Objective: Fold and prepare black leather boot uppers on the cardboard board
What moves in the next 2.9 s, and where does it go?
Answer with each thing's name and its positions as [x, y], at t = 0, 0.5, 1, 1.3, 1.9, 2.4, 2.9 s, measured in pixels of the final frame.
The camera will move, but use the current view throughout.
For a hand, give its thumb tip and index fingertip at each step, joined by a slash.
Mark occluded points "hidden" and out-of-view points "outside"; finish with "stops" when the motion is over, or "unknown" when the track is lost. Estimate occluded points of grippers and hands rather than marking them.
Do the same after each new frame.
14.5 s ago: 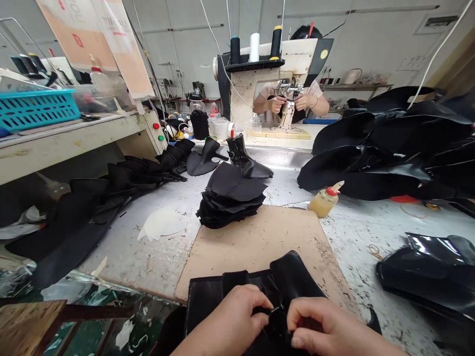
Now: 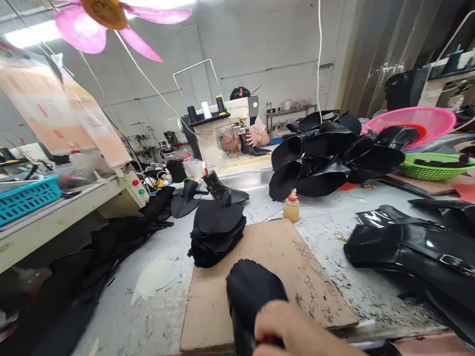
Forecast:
black leather boot upper: [255, 305] [240, 302] stops
white semicircular toe stiffener sheet: [158, 273] [158, 273] [158, 273] [158, 273] [153, 287] [153, 279] [206, 270]

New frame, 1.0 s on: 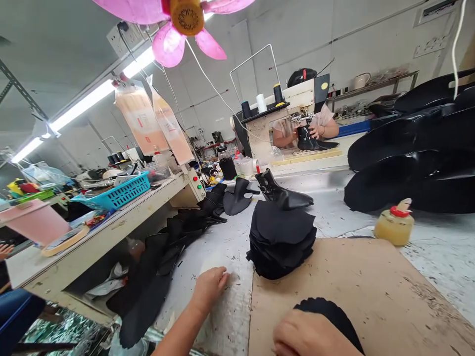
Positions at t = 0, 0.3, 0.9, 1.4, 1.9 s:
white semicircular toe stiffener sheet: [214, 260] [214, 260] [212, 273] [212, 265] [270, 275]
left hand: [225, 273]/[224, 274] [210, 276]/[205, 265] [195, 285]/[195, 270] [202, 285]/[199, 270] [211, 280]/[214, 273]

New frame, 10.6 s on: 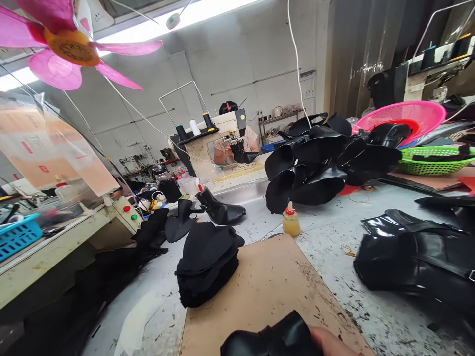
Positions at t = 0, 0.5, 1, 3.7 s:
black leather boot upper: hidden [263, 334] [241, 325] [247, 330]

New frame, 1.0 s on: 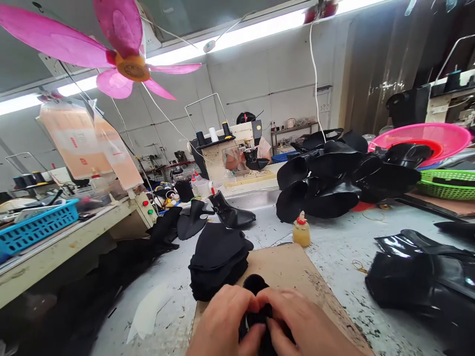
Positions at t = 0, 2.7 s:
left hand: [252, 335]/[260, 325] [252, 353]/[261, 335]
right hand: [275, 324]/[256, 319] [280, 332]/[279, 327]

